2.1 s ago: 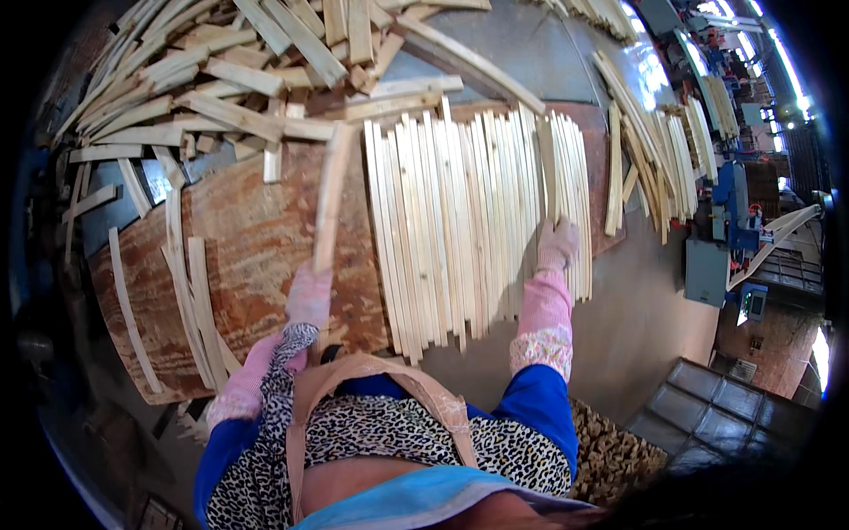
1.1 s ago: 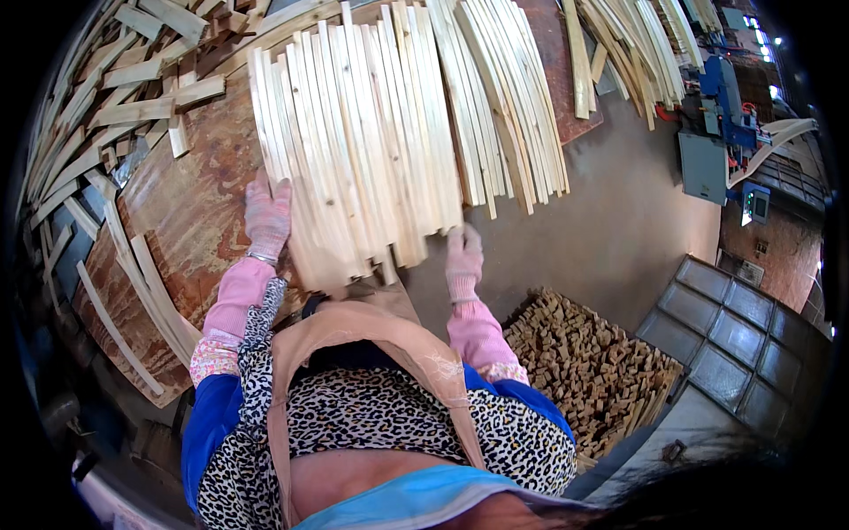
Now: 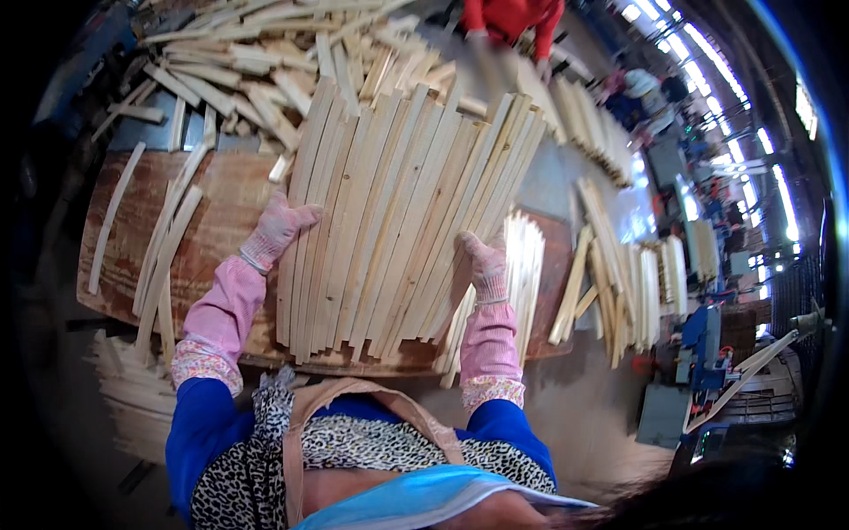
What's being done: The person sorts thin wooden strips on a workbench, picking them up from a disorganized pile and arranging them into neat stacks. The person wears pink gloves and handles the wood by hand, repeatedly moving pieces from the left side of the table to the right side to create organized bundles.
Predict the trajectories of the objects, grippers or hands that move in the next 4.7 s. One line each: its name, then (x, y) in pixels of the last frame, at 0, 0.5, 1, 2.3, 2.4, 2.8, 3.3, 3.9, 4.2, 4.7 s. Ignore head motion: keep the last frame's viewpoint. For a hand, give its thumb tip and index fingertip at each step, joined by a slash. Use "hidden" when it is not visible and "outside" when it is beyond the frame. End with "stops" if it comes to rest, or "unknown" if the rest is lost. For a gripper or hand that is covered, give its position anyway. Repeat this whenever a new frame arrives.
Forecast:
bundle of pale wooden strips: (395, 223) (387, 212) (341, 301) (409, 270) stops
yellowish wooden strip: hidden hidden hidden (449, 268) (448, 264) (503, 251) (481, 271) (508, 284) (506, 292) (506, 292)
left hand: (322, 209)/(314, 179) (291, 209)/(278, 192) (272, 300)/(272, 277) (310, 301)/(301, 277) (312, 299)/(303, 275) (328, 294)/(323, 273) (413, 337)/(411, 322) (407, 215)/(405, 199) (421, 206)/(422, 188) (438, 202)/(438, 193)
right hand: (465, 237)/(494, 212) (455, 230)/(479, 207) (431, 329)/(428, 303) (460, 206)/(467, 192) (444, 241)/(456, 229) (535, 216)/(518, 212) (520, 251)/(540, 245) (489, 313)/(499, 310) (496, 316)/(510, 309) (430, 336)/(440, 324)

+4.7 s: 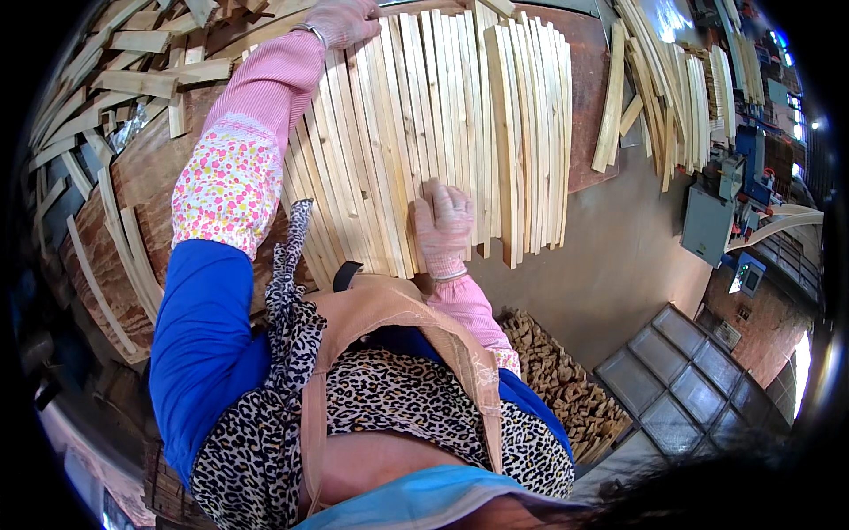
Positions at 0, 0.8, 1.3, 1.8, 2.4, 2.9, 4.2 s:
thin tan wooden strip: (411, 139) (390, 129) (490, 131) (484, 118) (472, 106) hidden hidden
tan wooden slat: hidden hidden hidden hidden (426, 132) (454, 138) (468, 124)
left hand: (372, 31)/(371, 17) (333, 29)/outside (308, 161)/(279, 144) (285, 162)/(271, 145) (429, 136)/(422, 120) (450, 148)/(436, 124) (473, 157)/(467, 132)
right hand: (422, 201)/(429, 184) (377, 157)/(405, 118) (482, 124)/(510, 96) (476, 122)/(498, 91) (466, 115)/(489, 91) (480, 155)/(496, 135) (454, 262)/(459, 251)

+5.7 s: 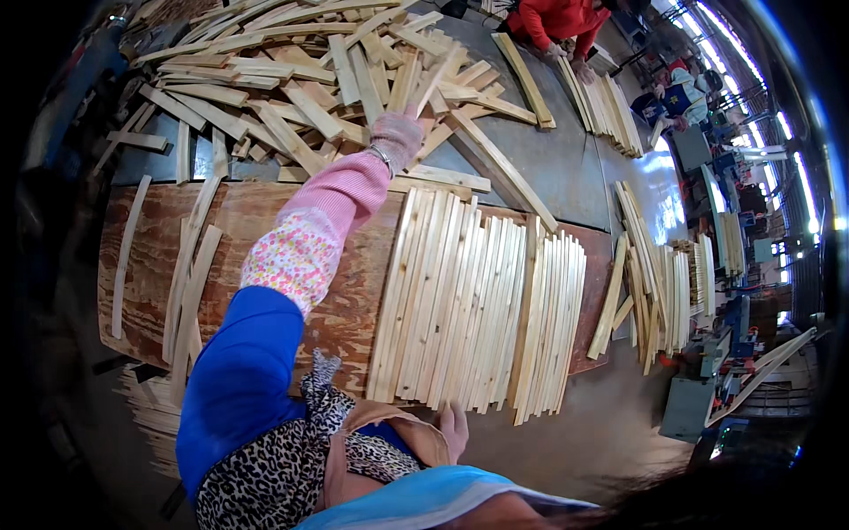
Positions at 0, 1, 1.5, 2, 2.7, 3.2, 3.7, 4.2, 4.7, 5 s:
long pale wooden strip: (422, 95) (426, 110) (504, 265) (508, 311) (444, 304) (282, 295) (150, 429) (182, 443) (187, 440) hidden
curved pale wooden strip: hidden hidden hidden (384, 101) (350, 301) hidden hidden hidden hidden hidden
left hand: (412, 131)/(419, 113) (435, 138)/(436, 140) (440, 179)/(434, 147) (349, 139)/(353, 118) (324, 397)/(314, 360) (275, 346)/(270, 325) (163, 433)/(163, 431) (187, 440)/(193, 446) (188, 429)/(199, 438) (184, 432)/(183, 443)
right hand: (450, 409)/(452, 402) (508, 354)/(535, 342) (482, 292)/(492, 292) (488, 345)/(493, 340) (448, 317)/(431, 308) (282, 338)/(282, 320) (197, 407)/(184, 394) (221, 395)/(209, 384) (216, 395)/(208, 385) (201, 412)/(192, 402)

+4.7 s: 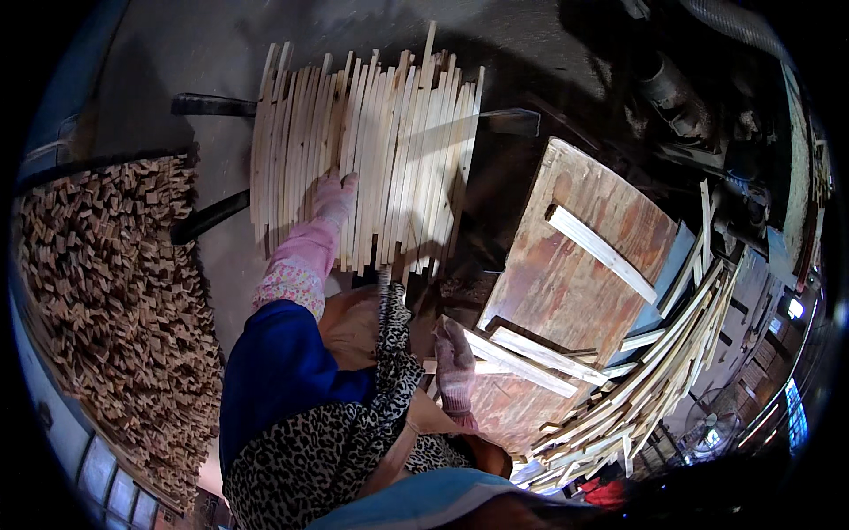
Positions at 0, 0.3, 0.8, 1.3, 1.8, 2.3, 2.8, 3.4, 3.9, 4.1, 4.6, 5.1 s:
curved wooden slat: (511, 360) (511, 360) (519, 332) (539, 261) (526, 238) stops
long curved wooden slat: (547, 356) (547, 356) (563, 334) (574, 268) (546, 214) stops
straight pale wooden strip: hidden hidden hidden hidden (572, 436) (530, 427) (520, 428) (528, 410) (487, 482) (444, 496) hidden hidden
whitish wooden strip: hidden hidden (612, 431) (612, 431) (612, 431) (612, 431) (610, 426) (545, 423) (544, 430) (529, 425) (509, 213) (301, 198)
left hand: (356, 173)/(334, 167) (353, 166)/(332, 148) (477, 324)/(508, 307) (492, 258)/(513, 227) (567, 441)/(563, 428) (529, 440)/(521, 427) (581, 417)/(595, 410) (472, 403)/(501, 385) (490, 419)/(512, 406) (504, 412)/(509, 402) (464, 237)/(467, 218) (302, 215)/(293, 208)
right hand: (441, 341)/(449, 323) (432, 335)/(441, 316) (427, 367)/(440, 349) (428, 425)/(441, 418) (451, 419)/(458, 413) (525, 434)/(524, 425) (516, 433)/(516, 422) (517, 410)/(518, 419) (469, 481)/(468, 482) (424, 493)/(419, 495) (435, 480)/(443, 485) (501, 466)/(510, 471)

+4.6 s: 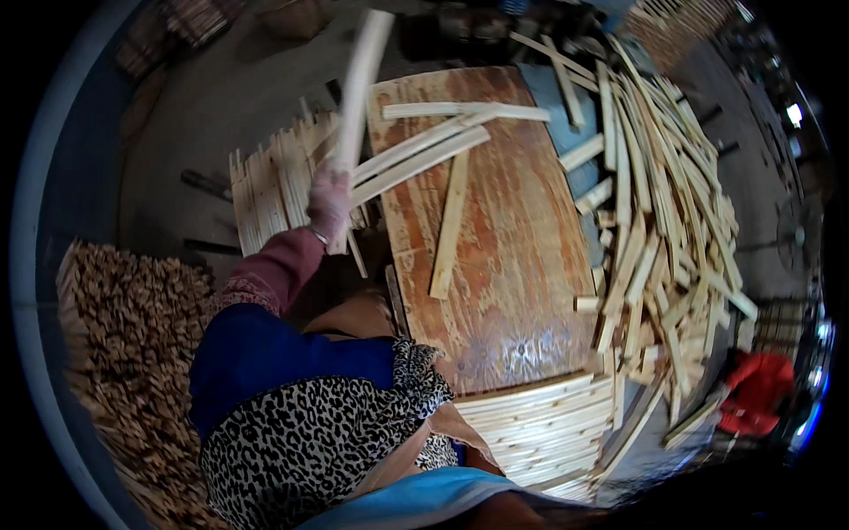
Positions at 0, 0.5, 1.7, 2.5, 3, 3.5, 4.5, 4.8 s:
whitish wooden strip: (353, 126) (249, 234) hidden hidden hidden hidden hidden hidden
flat yellowish wooden strip: hidden hidden hidden hidden (562, 308) (534, 365) (528, 418) (524, 386)
flat tan wooden strip: hidden hidden hidden (643, 173) (573, 276) (545, 300) (519, 380) (515, 357)
reddish wooden strip: hidden hidden hidden (635, 134) (582, 228) (569, 235) stops
wide pale wooden strip: hidden hidden hidden hidden (591, 210) (568, 253) stops
bowed pale wooden strip: hidden hidden hidden (664, 132) (604, 206) (568, 197) stops
left hand: (352, 174)/(349, 162) (261, 254)/(256, 254) (344, 120)/(343, 102) (623, 176)/(600, 162) (516, 224)/(515, 204) (527, 324)/(515, 315) (484, 390)/(486, 385) (483, 358)/(485, 350)
right hand: (523, 466)/(537, 469) (589, 411)/(606, 412) (601, 265)/(626, 261) (622, 200)/(637, 212) (542, 315)/(550, 310) (526, 364)/(534, 361) (478, 436)/(488, 441) (474, 400)/(486, 408)

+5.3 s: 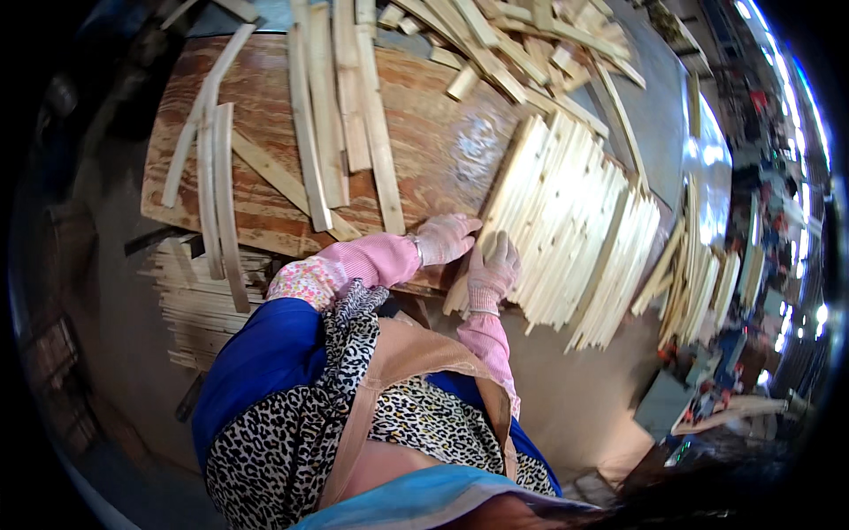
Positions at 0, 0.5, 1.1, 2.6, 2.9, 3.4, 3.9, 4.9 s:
flat tan wooden strip: (496, 199) (503, 182) hidden hidden hidden hidden hidden hidden
long pinkish wooden strip: (378, 132) (352, 149) (496, 201) (499, 181) hidden hidden hidden hidden
reddish wooden strip: (350, 79) (350, 79) (315, 90) (470, 184) (481, 179) hidden hidden hidden
wide pale wooden strip: (326, 113) (326, 113) (326, 113) (311, 111) (321, 130) (471, 196) (469, 171) hidden
long whitish wooden strip: (303, 75) (303, 75) (303, 75) (303, 75) (303, 75) (299, 75) (387, 157) (450, 215)
bowed pale wooden strip: (305, 130) (305, 130) (305, 130) (305, 130) (305, 130) (305, 130) (305, 130) (463, 186)
left hand: (472, 239)/(472, 210) (363, 190)/(354, 155) (317, 151)/(304, 118) (328, 182)/(309, 151) (331, 200)/(342, 181) (296, 143)/(272, 117) (370, 230)/(366, 215) (419, 266)/(414, 232)
right hand: (478, 248)/(502, 235) (446, 218)/(466, 202) (475, 220)/(504, 205) (456, 232)/(475, 220) (429, 215)/(452, 195) (450, 228)/(475, 215) (383, 180)/(390, 172) (481, 186)/(498, 170)

